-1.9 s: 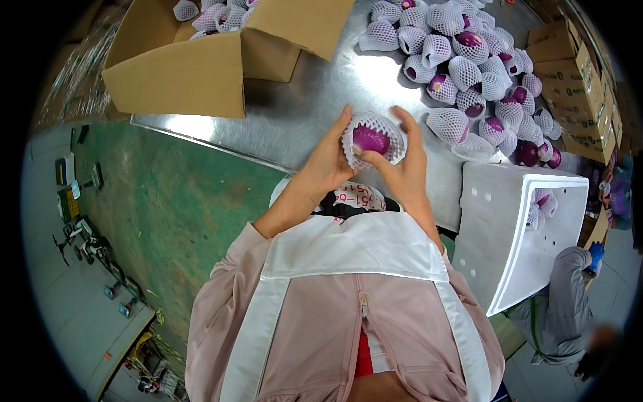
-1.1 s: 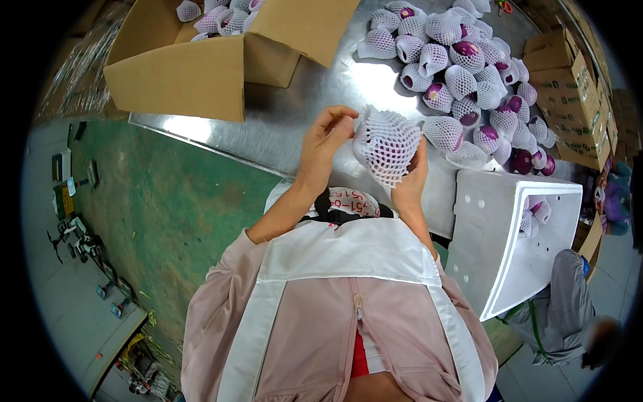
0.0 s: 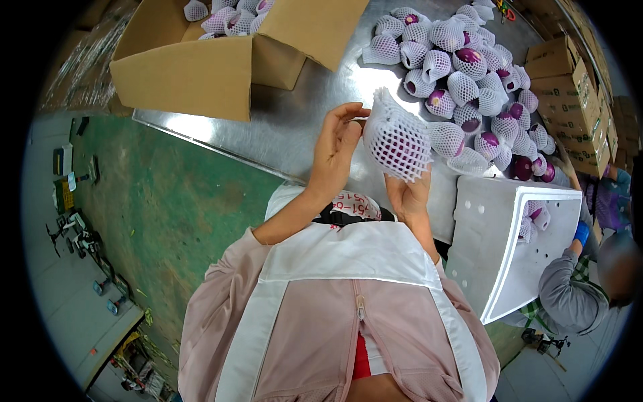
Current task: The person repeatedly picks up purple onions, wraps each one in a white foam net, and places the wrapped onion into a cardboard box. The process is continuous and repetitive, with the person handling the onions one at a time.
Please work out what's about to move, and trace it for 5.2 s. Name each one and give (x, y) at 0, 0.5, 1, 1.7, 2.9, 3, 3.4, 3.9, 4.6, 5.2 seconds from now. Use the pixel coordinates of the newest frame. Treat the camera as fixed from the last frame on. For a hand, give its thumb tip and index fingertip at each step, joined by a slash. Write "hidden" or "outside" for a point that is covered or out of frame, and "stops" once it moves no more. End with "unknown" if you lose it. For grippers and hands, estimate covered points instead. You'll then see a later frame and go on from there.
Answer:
purple onion: (398, 145) (373, 135) (363, 130) (383, 144) (375, 172) (375, 172) (366, 175) (355, 165) (350, 141) (171, 1)
white foam net: (397, 140) (378, 124) (366, 121) (384, 135) (375, 175) (375, 175) (367, 178) (357, 165) (350, 140) outside
left hand: (364, 127)/(360, 101) (386, 156)/(362, 105) (372, 146)/(356, 103) (361, 136)/(358, 123) (366, 138)/(386, 161) (367, 139)/(386, 162) (367, 146)/(380, 156) (353, 137)/(367, 145) (332, 118)/(363, 124) outside
right hand: (408, 174)/(408, 132) (369, 158)/(396, 130) (393, 140)/(399, 133) (366, 162)/(397, 118) (392, 143)/(398, 146) (391, 143)/(397, 146) (379, 145)/(388, 131) (374, 172)/(376, 159) (397, 148)/(389, 147) (380, 151)/(376, 153)

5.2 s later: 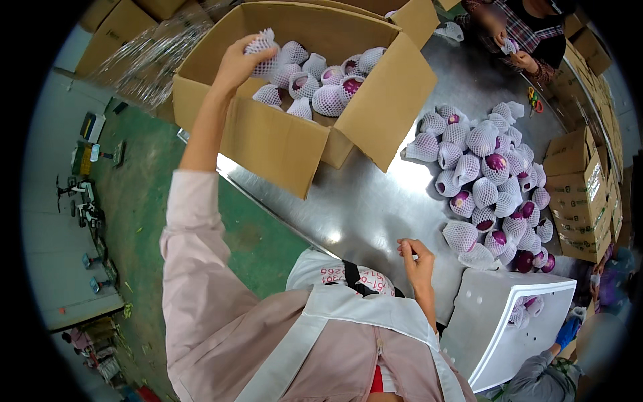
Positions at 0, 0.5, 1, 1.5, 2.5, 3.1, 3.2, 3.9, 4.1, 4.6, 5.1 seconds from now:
purple onion: (261, 55) (248, 105) hidden hidden hidden hidden hidden hidden hidden hidden hidden
white foam net: (261, 52) (248, 105) hidden hidden hidden hidden hidden hidden hidden hidden hidden
purple onion: (466, 169) (466, 169) (459, 169) (398, 230) (384, 234) (393, 239) (392, 239) (382, 235) (387, 244) (395, 238) (402, 242)
white foam net: (466, 169) (466, 169) (459, 169) (398, 230) (396, 227) (419, 248) (421, 247) (429, 255) (405, 259) (425, 255) (421, 257)
left hand: (272, 51)/(266, 41) (263, 71)/(261, 54) (372, 186)/(381, 170) (393, 212)/(400, 213) (380, 213)/(392, 214) (386, 221)/(398, 222) (382, 221)/(399, 223) (373, 205)/(399, 223) (377, 208)/(397, 227) (386, 213)/(404, 228) (390, 235)/(405, 217)
right hand: (404, 242)/(401, 243) (442, 208)/(460, 197) (444, 178)/(467, 163) (391, 244)/(412, 214) (412, 237)/(405, 234) (445, 241)/(435, 242) (448, 242)/(438, 242) (411, 254)/(433, 234) (379, 263)/(404, 231) (398, 260)/(426, 231) (393, 265)/(416, 229)

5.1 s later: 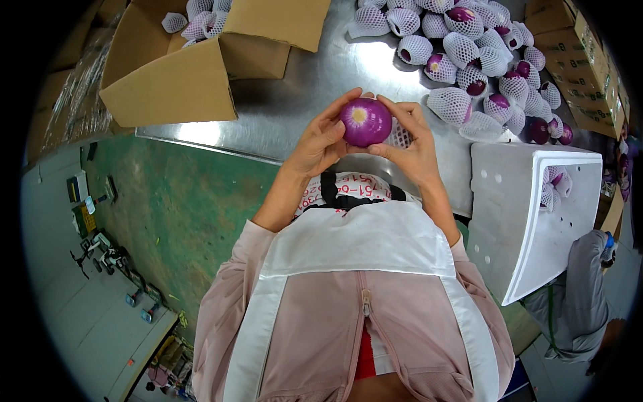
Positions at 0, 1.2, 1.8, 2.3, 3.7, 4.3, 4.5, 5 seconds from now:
purple onion: (365, 122) (369, 123) (398, 121) (409, 113) (385, 155) (370, 146) (372, 139) (365, 135)
white foam net: (399, 134) (396, 133) (383, 150) (383, 148) (348, 142) (348, 133) (361, 123) (368, 108)
left hand: (343, 117)/(360, 92) (371, 147)/(359, 96) (379, 148)/(373, 101) (380, 147)/(372, 125) (353, 120)/(362, 121) (359, 144)/(358, 125) (364, 164)/(362, 123) (363, 167)/(350, 118)
right hand: (365, 154)/(379, 102) (364, 145)/(379, 103) (418, 135)/(393, 112) (437, 122)/(396, 110) (392, 178)/(379, 129) (367, 168)/(381, 128) (365, 163)/(386, 118) (392, 133)/(399, 108)

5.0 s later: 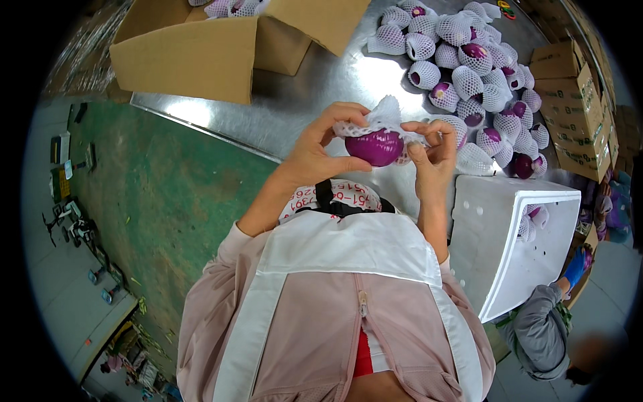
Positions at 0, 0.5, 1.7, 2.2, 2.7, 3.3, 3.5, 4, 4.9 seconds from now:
purple onion: (375, 145) (356, 123) (372, 130) (412, 143) (383, 133) (354, 119) (356, 112) (354, 96) hidden
white foam net: (382, 120) (359, 115) (376, 131) (412, 141) (387, 129) (361, 118) (362, 108) (359, 95) hidden
left hand: (366, 174)/(365, 126) (352, 132)/(338, 97) (356, 120)/(393, 133) (410, 130)/(407, 119) (406, 153)/(380, 106) (367, 143)/(358, 89) (365, 134)/(357, 85) (361, 113)/(359, 68) outside
right hand: (399, 147)/(409, 125) (381, 143)/(388, 130) (400, 137)/(408, 120) (426, 136)/(421, 134) (411, 138)/(431, 123) (377, 155)/(387, 149) (374, 141)/(384, 131) (378, 118)/(381, 101) (384, 57)/(381, 40)

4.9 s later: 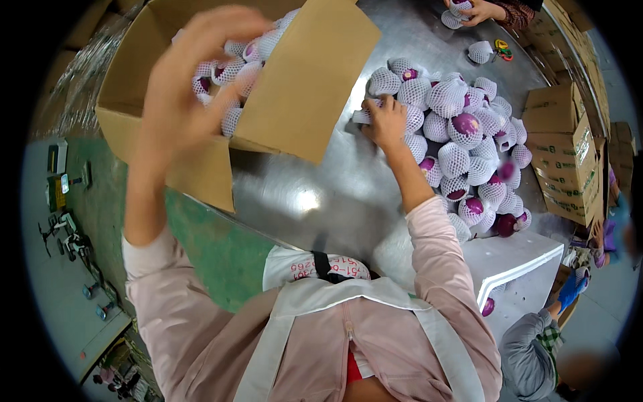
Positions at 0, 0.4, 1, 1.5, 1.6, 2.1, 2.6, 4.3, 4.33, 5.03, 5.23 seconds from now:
purple onion: (380, 116) (375, 202) (362, 237) (370, 250) (374, 251) (380, 255) (358, 235) (375, 242) stops
white foam net: (374, 116) (381, 201) (368, 236) (381, 249) (387, 249) (409, 245) (405, 259) (386, 270) (386, 269) (389, 260) (389, 261)
left hand: (254, 81)/(264, 34) (348, 191)/(366, 182) (343, 219)/(361, 201) (377, 278)/(371, 215) (381, 278)/(372, 216) (392, 277)/(388, 222) (328, 213)/(372, 218) (354, 235)/(366, 209) (354, 233)/(365, 209) stops
right hand: (368, 125)/(365, 107) (398, 194)/(384, 172) (365, 242)/(379, 210) (408, 225)/(402, 225) (418, 223)/(403, 220) (440, 234)/(424, 226) (407, 238)/(416, 213) (371, 257)/(389, 219) (372, 256)/(388, 217) (367, 254)/(390, 221) (367, 255)/(390, 224)

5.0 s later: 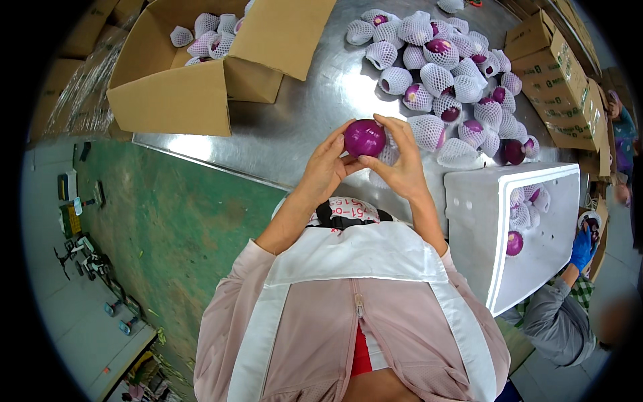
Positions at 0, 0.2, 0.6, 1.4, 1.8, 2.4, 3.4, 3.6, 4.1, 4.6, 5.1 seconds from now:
purple onion: (365, 139) (364, 139) (359, 141) (336, 136) (351, 165) (345, 162) (344, 165) (355, 168) (341, 148) (338, 152) (326, 141)
white foam net: (386, 157) (386, 157) (383, 155) (385, 157) (384, 139) (358, 148) (360, 138) (364, 134) (366, 142) (346, 140) (320, 122)
left hand: (341, 133)/(356, 122) (341, 134)/(358, 124) (350, 141)/(351, 119) (344, 151)/(332, 119) (338, 176)/(352, 137) (332, 172)/(347, 144) (334, 174)/(343, 146) (346, 179)/(352, 148) (345, 161)/(329, 128) (352, 170)/(338, 128) (306, 134)/(313, 130)
right hand: (363, 160)/(378, 117) (363, 161)/(378, 119) (365, 164)/(375, 121) (392, 153)/(390, 119) (397, 131)/(400, 115) (367, 147)/(362, 143) (365, 142)/(369, 135) (361, 145)/(365, 137) (369, 147)/(373, 145) (354, 173)/(352, 167) (370, 142)/(372, 132)

